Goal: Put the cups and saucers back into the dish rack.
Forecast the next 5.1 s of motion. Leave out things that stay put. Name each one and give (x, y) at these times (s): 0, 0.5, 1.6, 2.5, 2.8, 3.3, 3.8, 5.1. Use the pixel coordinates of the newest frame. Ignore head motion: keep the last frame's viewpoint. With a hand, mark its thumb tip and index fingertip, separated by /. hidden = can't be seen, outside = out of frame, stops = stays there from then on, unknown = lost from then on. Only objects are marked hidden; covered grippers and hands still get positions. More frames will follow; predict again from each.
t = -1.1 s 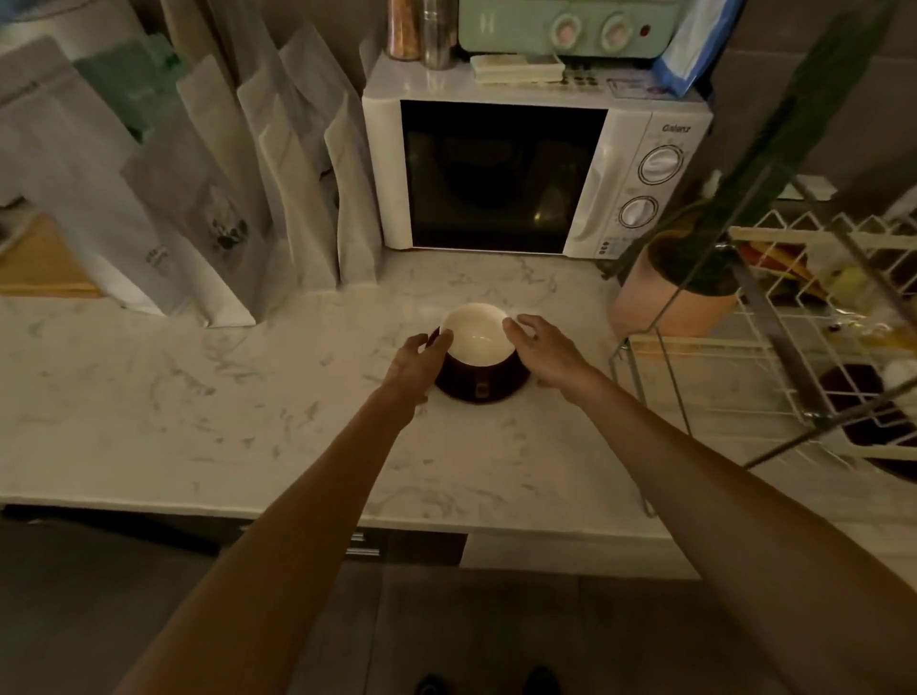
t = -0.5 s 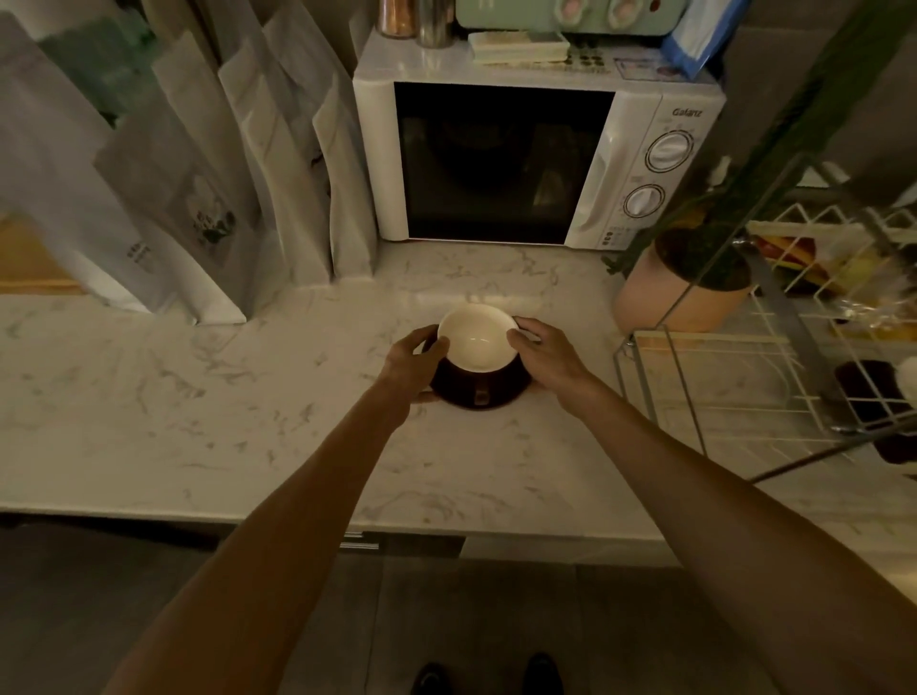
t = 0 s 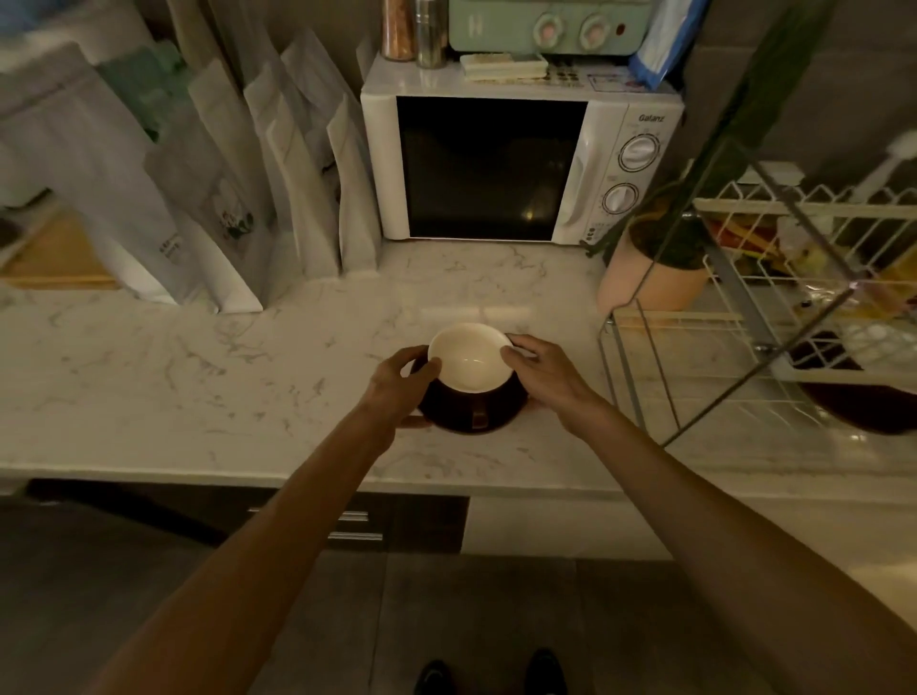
brown cup with white interior on dark saucer: (471, 377) (534, 480) (775, 433) (728, 370) (723, 369) (746, 368) (734, 370) (734, 370)
brown cup with white interior on dark saucer: (864, 381) (864, 381) (864, 381) (864, 381) (864, 381) (864, 381) (858, 370) (838, 376)
left hand: (438, 361)/(432, 348) (509, 474)/(494, 444) (763, 421)/(731, 389) (710, 350)/(708, 342) (706, 354)/(710, 343) (809, 355)/(820, 363) (898, 362)/(858, 361) (884, 373)/(830, 373)
right hand: (505, 347)/(497, 333) (582, 444)/(570, 424) (836, 403)/(813, 386) (785, 355)/(762, 351) (775, 350)/(760, 342) (830, 358)/(826, 377) (913, 351)/(900, 360) outside/(905, 374)

